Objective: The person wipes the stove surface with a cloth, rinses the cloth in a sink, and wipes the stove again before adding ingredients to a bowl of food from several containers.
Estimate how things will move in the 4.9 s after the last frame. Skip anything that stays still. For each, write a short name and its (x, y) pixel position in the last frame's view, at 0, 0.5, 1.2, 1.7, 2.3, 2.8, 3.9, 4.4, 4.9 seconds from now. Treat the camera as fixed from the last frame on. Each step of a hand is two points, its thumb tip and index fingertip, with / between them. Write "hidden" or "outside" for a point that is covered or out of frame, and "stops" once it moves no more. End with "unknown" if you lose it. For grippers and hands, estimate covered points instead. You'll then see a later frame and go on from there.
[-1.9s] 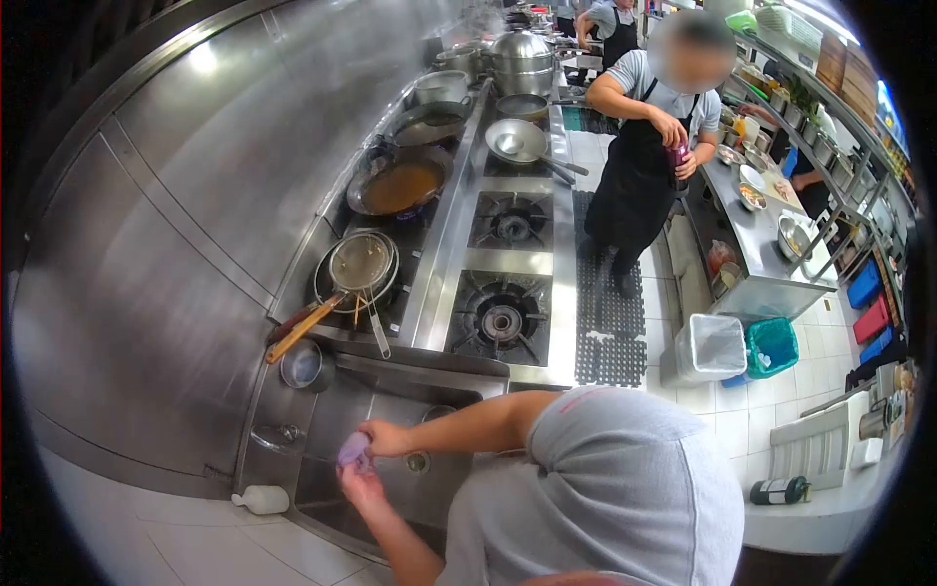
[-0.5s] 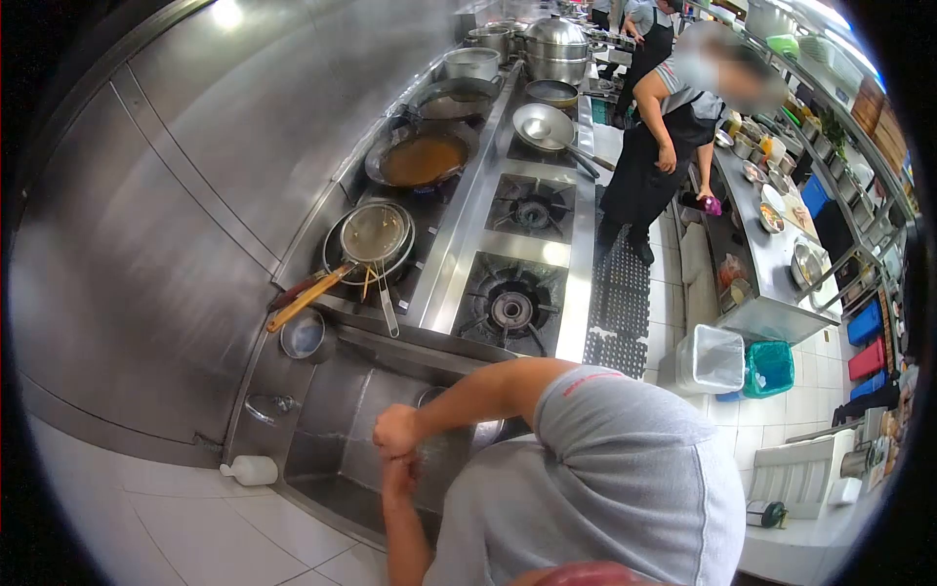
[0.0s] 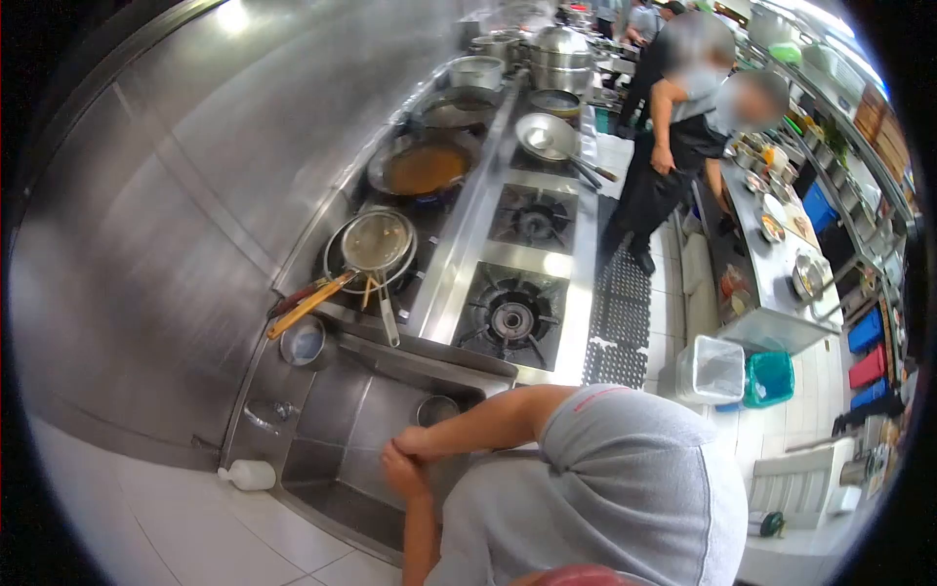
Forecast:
purple cloth: hidden hidden (345, 450) (375, 480) (362, 445) (449, 413) (453, 415) (447, 425) (453, 411)
left hand: (419, 454)/(389, 440) (404, 445)/(407, 451) (341, 456)/(340, 456) (384, 474)/(392, 478) (359, 446)/(363, 444) (301, 418)/(304, 413) (313, 425)/(314, 426) (277, 431)/(282, 414) (279, 425)/(286, 423)
right hand: (390, 446)/(397, 457) (384, 458)/(387, 449) (322, 466)/(327, 463) (291, 443)/(294, 451) (358, 447)/(358, 441) (450, 426)/(449, 416) (455, 428)/(459, 420) (447, 428)/(454, 420) (455, 423)/(460, 416)

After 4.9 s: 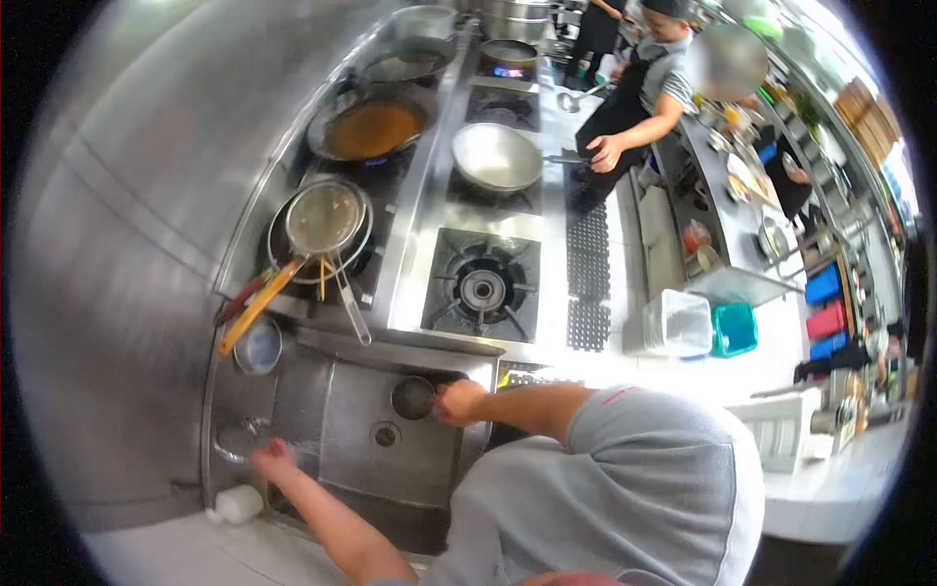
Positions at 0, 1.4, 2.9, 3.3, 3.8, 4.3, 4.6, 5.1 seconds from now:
purple cloth: (439, 401) (277, 464) (283, 467) (312, 448) hidden hidden hidden hidden
left hand: (253, 445)/(260, 440) (273, 463)/(275, 462) (278, 481)/(277, 465) (285, 435)/(291, 441) (299, 457)/(310, 445) (374, 452)/(342, 440) (382, 447)/(369, 440) (367, 444)/(357, 433)
right hand: (444, 414)/(447, 405) (298, 461)/(293, 454) (288, 458)/(274, 450) (289, 428)/(294, 456) (314, 461)/(318, 455) (351, 450)/(356, 459) (360, 451)/(370, 450) (360, 442)/(367, 453)

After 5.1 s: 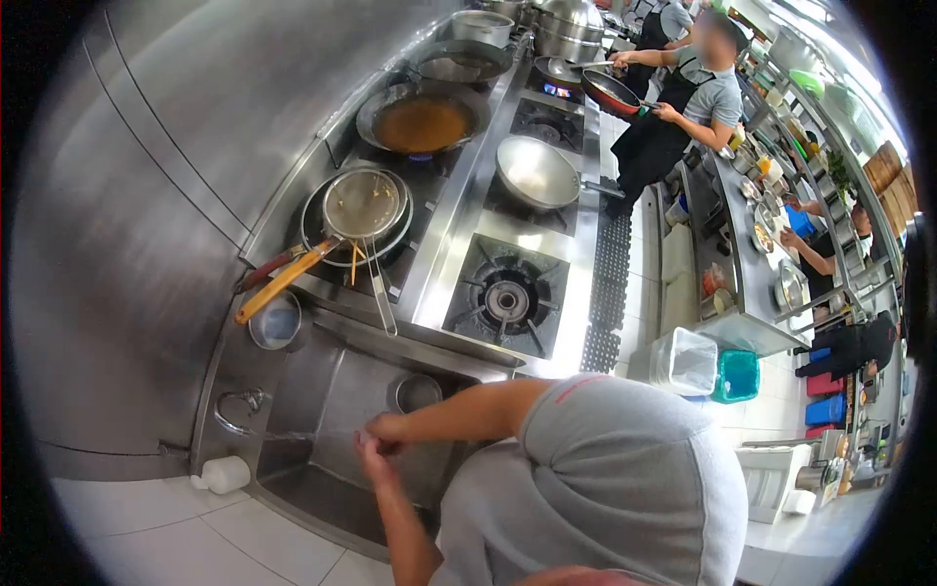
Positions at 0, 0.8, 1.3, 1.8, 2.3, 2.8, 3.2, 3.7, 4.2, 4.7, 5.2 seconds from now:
purple cloth: hidden hidden hidden hidden hidden (318, 466) (424, 431) (456, 435) (536, 390) (676, 307) (695, 239)
left hand: (371, 435)/(361, 423) (378, 444)/(365, 442) (396, 457)/(388, 450) (379, 453)/(372, 449) (363, 449)/(361, 451) (335, 459)/(332, 457) (294, 421)/(300, 416) (305, 418)/(292, 412) (402, 466)/(401, 472) (529, 409)/(514, 396) (696, 254)/(687, 238)
right hand: (362, 432)/(366, 444) (361, 435)/(372, 446) (364, 461)/(370, 452) (377, 460)/(381, 460) (329, 467)/(335, 454) (301, 470)/(310, 463) (411, 428)/(420, 417) (457, 431)/(462, 415) (550, 388)/(545, 377) (690, 295)/(688, 291) (702, 241)/(699, 238)

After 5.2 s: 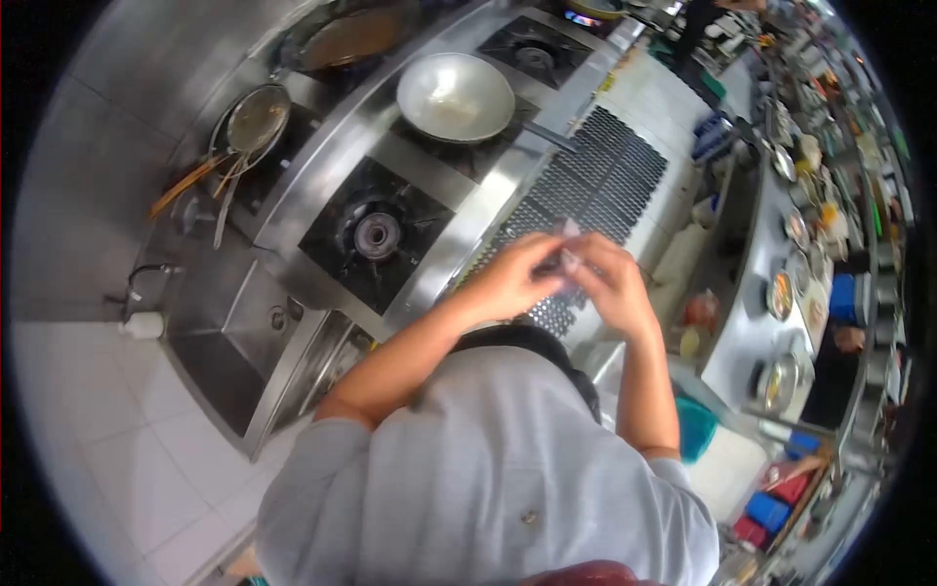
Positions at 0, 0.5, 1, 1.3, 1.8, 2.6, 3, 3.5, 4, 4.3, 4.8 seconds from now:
purple cloth: (567, 252) (614, 179) (597, 63) (581, 53) (627, 92) (656, 144) (630, 211) (676, 161) (627, 100) (616, 36) (512, 6)
left hand: (558, 280)/(560, 245) (604, 216)/(601, 184) (584, 72)/(578, 65) (571, 94)/(559, 83) (637, 87)/(614, 81) (651, 176)/(621, 138) (598, 256)/(590, 228) (648, 235)/(622, 216) (638, 115)/(637, 112) (574, 142)/(566, 152) (559, 113)/(568, 122)
right hand: (574, 262)/(574, 255) (645, 137)/(636, 136) (611, 26)/(601, 28) (600, 5)/(588, 9) (600, 51)/(600, 55) (635, 68)/(622, 112) (618, 149)/(609, 172) (684, 76)/(643, 79) (627, 87)/(617, 90) (617, 45)/(612, 34) (508, 10)/(509, 10)

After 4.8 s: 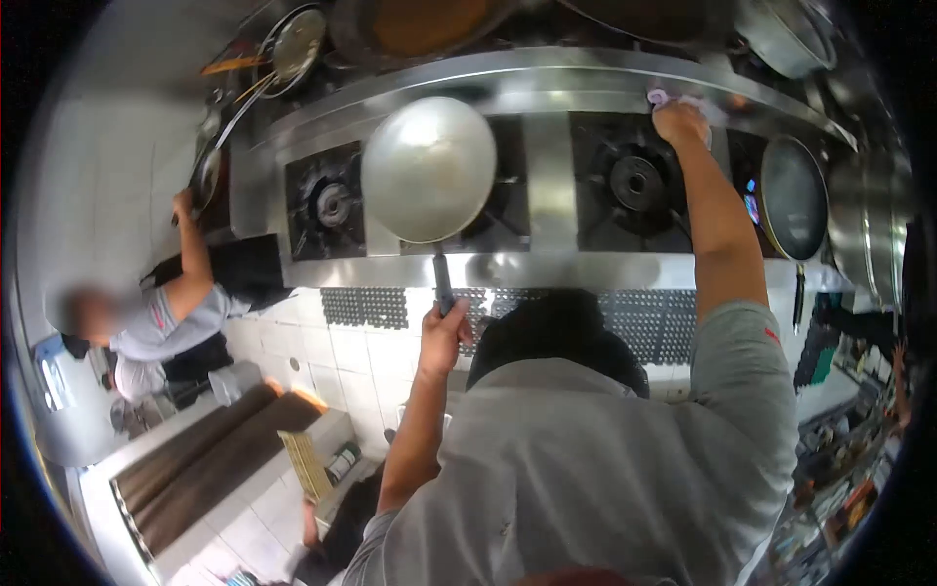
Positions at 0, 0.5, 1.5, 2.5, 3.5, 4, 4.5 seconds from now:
purple cloth: (676, 108) (404, 123) (314, 277) (542, 145) (405, 280) (398, 282) (396, 323)
silver wok with dark handle: (429, 168) (326, 286) (255, 293) (316, 201) (316, 245) stops
steel bowl of carrots and mixed vegetables: hidden hidden hidden hidden (540, 549) (540, 549) (557, 529)
left hand: (465, 304)/(461, 318) (388, 403)/(388, 412) (304, 393)/(303, 398) (343, 301)/(346, 307) (413, 292)/(422, 273) (409, 297)/(414, 272) (470, 367)/(470, 348)
right hand: (661, 109)/(672, 108) (418, 131)/(431, 126) (355, 289)/(341, 282) (553, 157)/(552, 131) (423, 284)/(428, 273) (547, 516)/(548, 507) (538, 522)/(541, 519)

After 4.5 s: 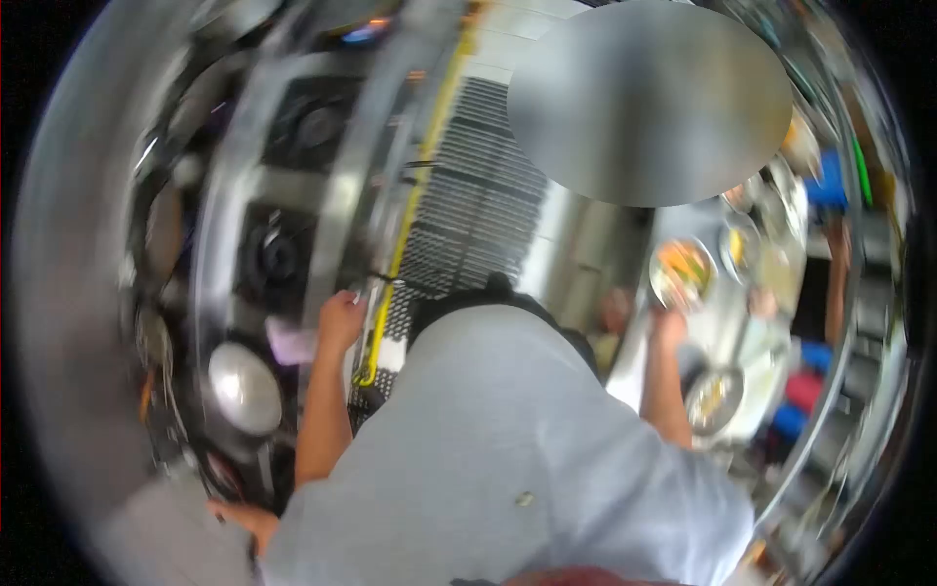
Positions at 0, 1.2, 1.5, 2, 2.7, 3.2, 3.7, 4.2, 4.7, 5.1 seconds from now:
steel bowl of carrots and mixed vegetables: (682, 272) outside outside outside outside outside outside stops
long metal spoon: hidden hidden hidden (709, 7) (697, 8) (701, 12) (705, 13) (698, 31) (704, 21) (702, 12)
left hand: (364, 298)/(355, 295) outside outside outside outside outside outside outside stops
right hand: (666, 296)/(667, 293) (640, 39)/(644, 44) (686, 4)/(688, 8) (712, 6)/(711, 12) (706, 12)/(700, 14) (712, 17)/(705, 18) (710, 12)/(707, 18) (708, 36)/(701, 37) (715, 26)/(709, 27) (705, 12)/(704, 16)

